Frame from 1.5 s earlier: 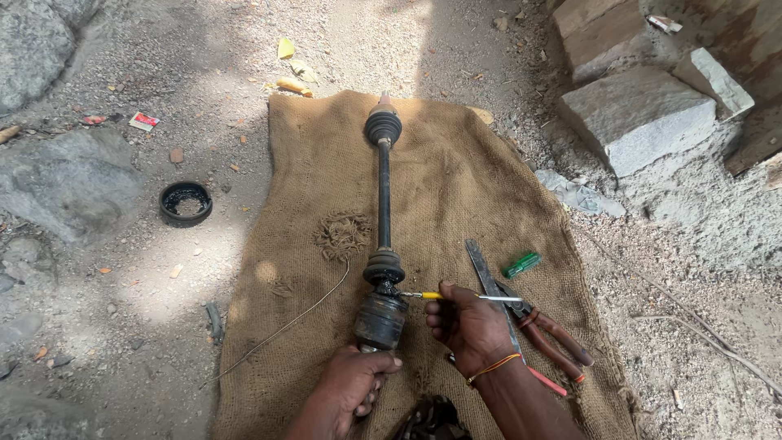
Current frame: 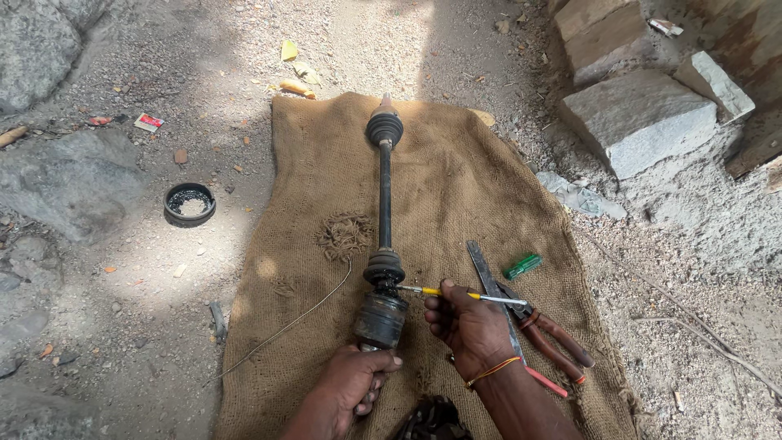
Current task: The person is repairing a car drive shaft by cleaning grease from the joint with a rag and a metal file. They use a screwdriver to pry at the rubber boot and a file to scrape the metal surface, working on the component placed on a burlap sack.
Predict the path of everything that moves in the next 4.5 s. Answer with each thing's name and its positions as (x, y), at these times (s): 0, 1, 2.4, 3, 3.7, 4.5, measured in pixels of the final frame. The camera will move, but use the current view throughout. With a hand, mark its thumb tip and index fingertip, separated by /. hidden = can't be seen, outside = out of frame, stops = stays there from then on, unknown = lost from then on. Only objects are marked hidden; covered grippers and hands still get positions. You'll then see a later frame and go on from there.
yellow-handled screwdriver: (457, 295) (446, 295) (490, 260) (422, 292) (394, 276) (424, 319)
left hand: (396, 364)/(384, 362) (384, 358)/(378, 357) (383, 381)/(358, 373) (392, 305)/(411, 323) (378, 317)/(399, 300) (404, 337)/(413, 330)
right hand: (448, 285)/(440, 292) (445, 286)/(436, 293) (475, 264)/(466, 233) (422, 348)/(410, 295) (402, 349)/(402, 288) (464, 286)/(455, 287)

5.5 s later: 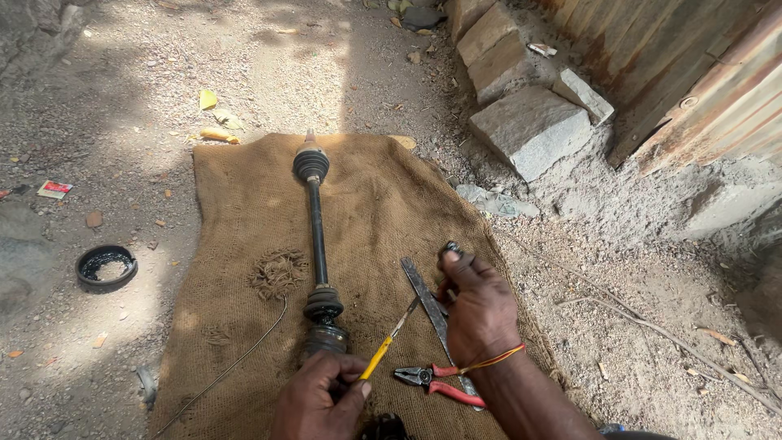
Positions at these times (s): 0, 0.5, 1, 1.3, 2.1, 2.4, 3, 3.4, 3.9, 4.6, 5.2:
yellow-handled screwdriver: (376, 358) (370, 332) (339, 354) (340, 370) (335, 365) (345, 357) (342, 333) (257, 356) (241, 342) (377, 375) (356, 379)
dark checked rag: (384, 428) (384, 428) (384, 428) (384, 428) (384, 428) (384, 428) (384, 428) outside (398, 340) (451, 277) (385, 327)
left hand: (366, 385)/(364, 368) (339, 369)/(335, 351) (310, 383)/(308, 367) (306, 383)/(304, 368) (302, 388)/(300, 373) (305, 383)/(302, 366) (282, 339)/(291, 326) (278, 336)/(281, 327) (291, 333)/(307, 336) (362, 385)/(369, 383) (353, 378)/(365, 387)
right hand: (452, 258)/(455, 261) (745, 191)/(709, 187) (681, 281)/(689, 310) (706, 304)/(680, 311) (720, 311)/(698, 329) (732, 347)/(696, 350) (650, 349)/(649, 314) outside (410, 333)/(399, 351) (469, 274)/(457, 276) (389, 294)/(379, 304)

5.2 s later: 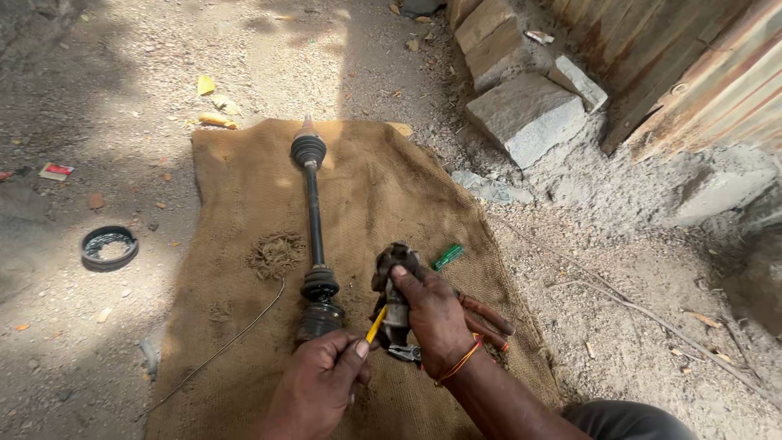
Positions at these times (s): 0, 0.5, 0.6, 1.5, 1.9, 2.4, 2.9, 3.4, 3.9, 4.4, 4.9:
black car drive shaft with CV joints: (318, 254) (318, 254) (318, 254) (318, 254) (318, 254) (318, 254) (318, 254) (317, 250) (320, 255) (297, 249) (299, 252)
yellow-handled screwdriver: (375, 326) (360, 307) (352, 305) (248, 279) (250, 293) (241, 306) (264, 307) stops
dark checked rag: (396, 299) (402, 278) (364, 288) outside (361, 433) outside (369, 425) stops
long flat metal file: (420, 307) (420, 307) (420, 307) (420, 307) (420, 307) (420, 307) (420, 307) (409, 289) (423, 255) (351, 261) (296, 365)
left hand: (365, 345)/(376, 355) (347, 326)/(365, 336) (349, 329)/(364, 345) (262, 294)/(263, 291) (262, 309)/(258, 302) (253, 321)/(243, 316) (326, 358)/(285, 349) (334, 354)/(332, 368) (338, 368)/(324, 370) (325, 354)/(329, 366) (323, 350)/(321, 367)
right hand: (400, 267)/(390, 277) (430, 255)/(409, 267) (384, 282)/(370, 295) outside/(344, 424) (356, 388)/(357, 376) (349, 416)/(351, 388) (408, 305)/(419, 283) (418, 321)/(439, 287) (424, 268)/(439, 252) (386, 256)/(390, 227) (361, 338)/(350, 317)

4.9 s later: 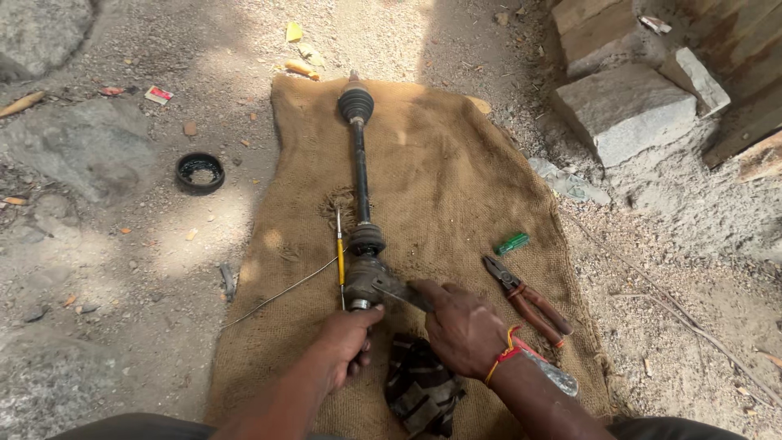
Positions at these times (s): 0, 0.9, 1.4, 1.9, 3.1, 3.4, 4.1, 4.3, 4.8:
long flat metal file: (446, 312) (397, 306) (397, 309) (396, 304) (387, 302) (388, 299) (389, 312) (390, 302) (394, 313)
left hand: (379, 312)/(374, 327) (388, 311)/(383, 344) (383, 316)/(383, 340) (383, 318)/(383, 340) (383, 313)/(381, 338) (386, 312)/(371, 329) (381, 319)/(368, 332) (388, 320)/(372, 335) (375, 313)/(374, 329)
right hand: (426, 307)/(414, 284) (410, 313)/(401, 298) (405, 315)/(399, 298) (400, 310)/(397, 297) (398, 314)/(395, 294) (400, 313)/(397, 293) (401, 318)/(395, 296) (399, 314)/(398, 294) (402, 322)/(396, 300)

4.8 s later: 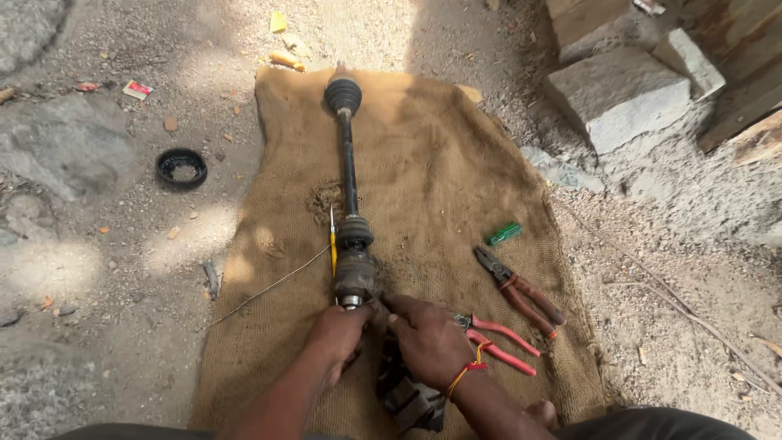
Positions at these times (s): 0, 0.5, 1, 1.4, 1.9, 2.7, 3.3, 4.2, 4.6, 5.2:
long flat metal file: (386, 310) (385, 307) (386, 307) (385, 307) (400, 302) (397, 310) (395, 303) (374, 294) (404, 284) (468, 327)
right hand: (396, 319)/(391, 296) (394, 314)/(389, 294) (393, 312)/(390, 295) (391, 313)/(387, 295) (396, 308)/(391, 290) (395, 314)/(393, 300) (391, 309)/(390, 293) (380, 309)/(382, 285) (401, 290)/(412, 272) (378, 272)/(391, 268)

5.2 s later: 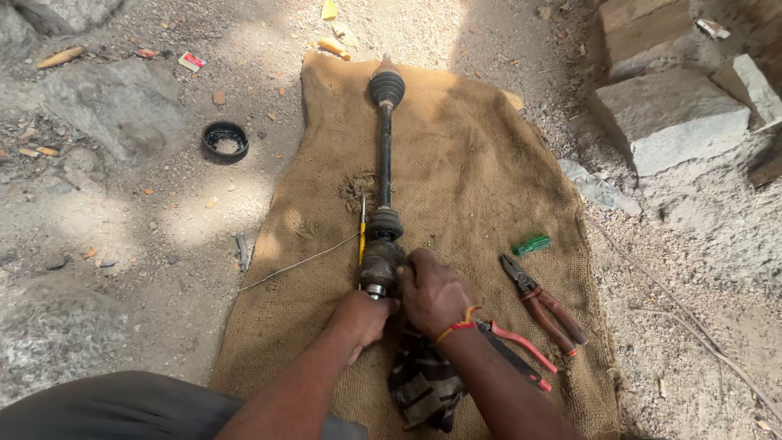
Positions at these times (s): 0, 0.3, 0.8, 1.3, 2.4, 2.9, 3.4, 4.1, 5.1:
long flat metal file: (486, 335) (498, 350) (503, 345) (491, 346) (428, 284) (444, 268) (418, 300) hidden (411, 289)
right hand: (403, 269)/(415, 267) (402, 276)/(413, 271) (400, 274)/(411, 271) (393, 293)/(400, 282) (423, 293)/(428, 274) (443, 281)/(439, 265) (420, 303)/(422, 290) (420, 294)/(420, 282) (416, 300)/(418, 286)

